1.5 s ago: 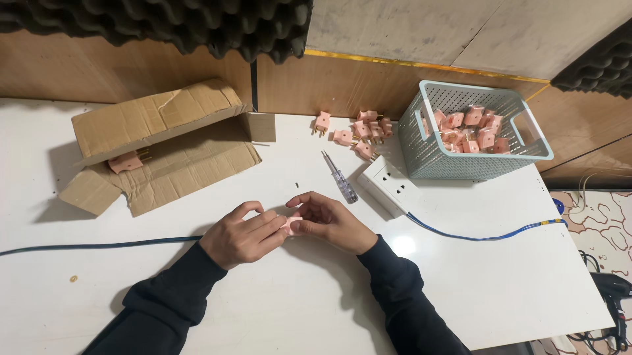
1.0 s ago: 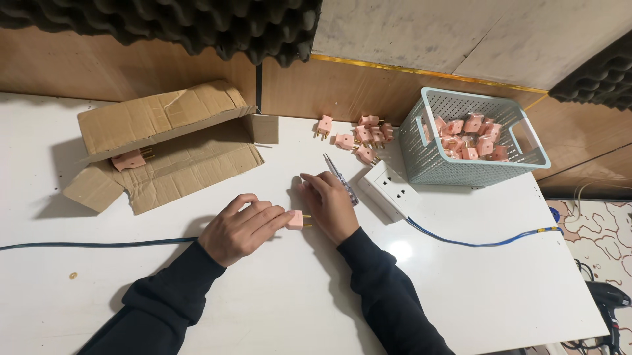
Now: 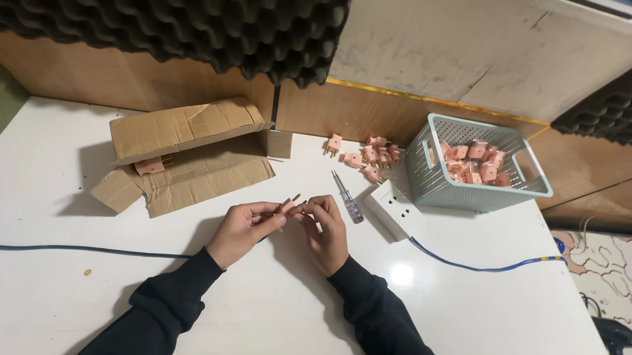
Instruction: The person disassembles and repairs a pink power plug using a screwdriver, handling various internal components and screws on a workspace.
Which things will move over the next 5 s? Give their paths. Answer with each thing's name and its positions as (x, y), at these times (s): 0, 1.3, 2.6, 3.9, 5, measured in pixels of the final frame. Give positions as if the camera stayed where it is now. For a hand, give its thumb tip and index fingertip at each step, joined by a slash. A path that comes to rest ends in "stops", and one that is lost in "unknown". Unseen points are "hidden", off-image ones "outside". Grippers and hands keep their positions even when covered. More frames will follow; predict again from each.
pink power plug with dark blue cord: (287, 206) (285, 206) (276, 197) (274, 197) (294, 226)
clear-handled tester screwdriver: (348, 199) (348, 199) (316, 222) (309, 219) (311, 231)
left hand: (287, 217)/(290, 211) (283, 217)/(282, 208) (274, 205)/(274, 204) (272, 208)/(264, 208) (278, 228)/(280, 232)
right hand: (297, 212)/(292, 210) (331, 204)/(342, 194) (318, 230)/(322, 220) (313, 233)/(324, 227) (310, 239)/(307, 228)

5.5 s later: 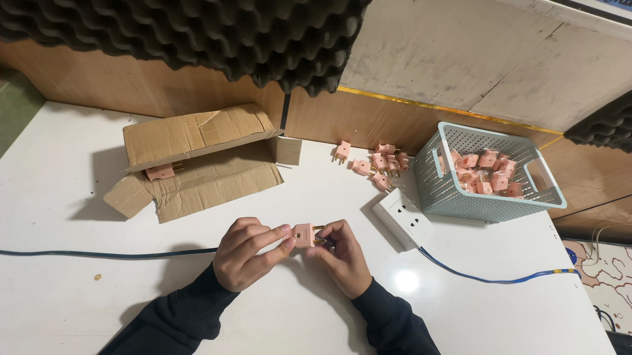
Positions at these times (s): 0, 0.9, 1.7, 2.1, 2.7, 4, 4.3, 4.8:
pink power plug with dark blue cord: (303, 236) (302, 234) (297, 228) (300, 227) (300, 223) (282, 197) (282, 196) (272, 191)
clear-handled tester screwdriver: (320, 241) (321, 237) (321, 236) (325, 235) (324, 233) (343, 202) (341, 203) (347, 212)
left hand: (289, 236)/(290, 241) (287, 233)/(288, 240) (288, 228)/(288, 234) (292, 233)/(291, 236) (292, 226)/(291, 235) (282, 212)/(272, 190) (286, 210)/(279, 191) (273, 206)/(267, 183)
right hand: (310, 249)/(324, 240) (317, 243)/(324, 237) (314, 241)/(321, 232) (326, 240)/(323, 233) (323, 240)/(326, 231) (350, 213)/(349, 198) (348, 214)/(347, 199) (386, 221)/(411, 195)

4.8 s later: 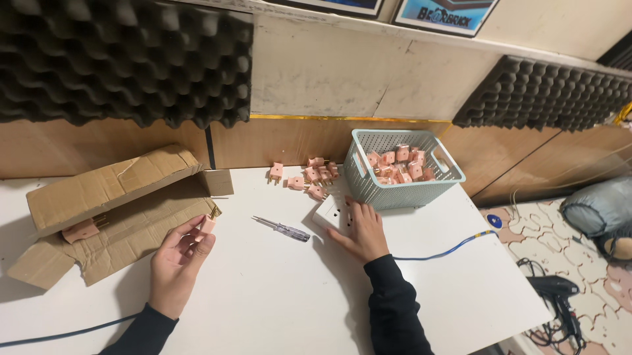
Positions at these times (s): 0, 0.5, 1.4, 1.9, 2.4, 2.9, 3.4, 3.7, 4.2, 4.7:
pink power plug with dark blue cord: (207, 226) (196, 221) (219, 244) (230, 284) (241, 290) (240, 284) (240, 283) (248, 284) stops
clear-handled tester screwdriver: (283, 230) (283, 230) (283, 230) (283, 230) (283, 230) (283, 230) (283, 230) (284, 231) (279, 215) (251, 244)
white socket box with blue wires: (334, 217) (317, 225) (248, 291) (249, 291) (254, 292) (258, 296) (259, 297) (259, 288) stops
left hand: (210, 240)/(202, 218) (198, 234)/(194, 212) (217, 256)/(204, 220) (233, 293)/(252, 252) (240, 296)/(264, 255) (243, 299)/(248, 259) (243, 299)/(243, 269) (208, 223)/(214, 211) (229, 236)/(227, 227) (243, 252)/(246, 245)
right hand: (328, 229)/(346, 200) (311, 245)/(322, 207) (246, 320)/(246, 258) (248, 317)/(249, 259) (246, 314)/(248, 264) (248, 311)/(238, 280) (249, 309)/(238, 283) (287, 244)/(282, 228) (283, 221)/(282, 221) (257, 245)/(257, 240)

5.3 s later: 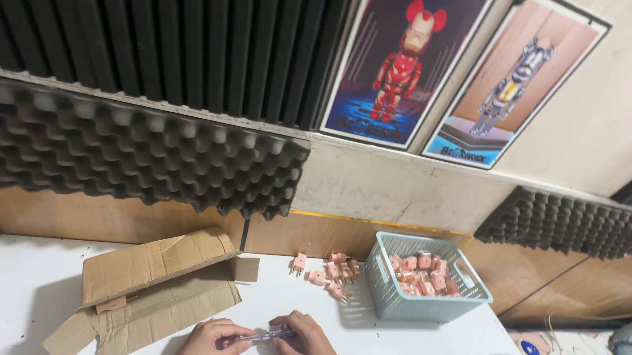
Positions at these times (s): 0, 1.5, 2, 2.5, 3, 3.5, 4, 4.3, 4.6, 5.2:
clear-handled tester screwdriver: (261, 336) hidden hidden (254, 328) (260, 323) (266, 318) (260, 320) (267, 313) (274, 309) (263, 319)

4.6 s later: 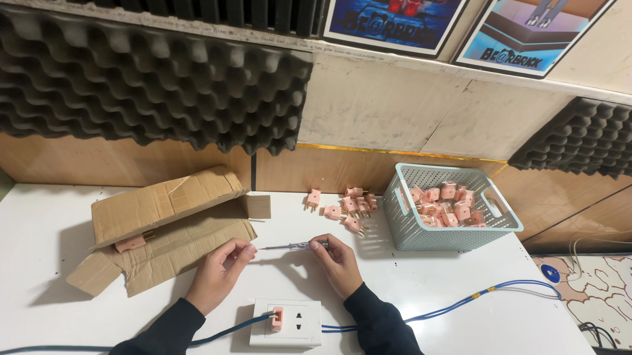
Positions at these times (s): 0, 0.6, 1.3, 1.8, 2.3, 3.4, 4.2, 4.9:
clear-handled tester screwdriver: (295, 246) (285, 255) (284, 257) (283, 254) (283, 254) (280, 259) (276, 261) (273, 262)
left hand: (251, 250)/(253, 258) (265, 264)/(263, 267) (266, 269)/(267, 268) (263, 265)/(263, 265) (261, 259)/(259, 271) (266, 268)/(263, 268) (265, 269)/(270, 262) (265, 271)/(267, 263)
right hand: (313, 243)/(310, 249) (298, 260)/(295, 246) (297, 260)/(298, 241) (299, 258)/(300, 236) (302, 256)/(301, 249) (299, 259)/(298, 256) (294, 266)/(294, 256) (294, 267)/(290, 256)

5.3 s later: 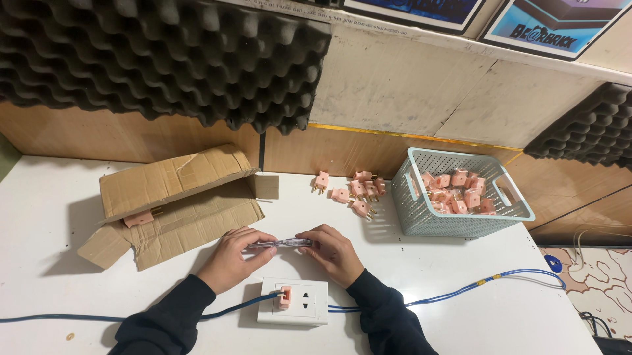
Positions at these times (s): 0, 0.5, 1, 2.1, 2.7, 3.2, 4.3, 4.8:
left hand: (273, 251)/(274, 246) (272, 249)/(276, 246) (272, 251)/(276, 247) (276, 243)/(277, 226) (279, 243)/(282, 240) stops

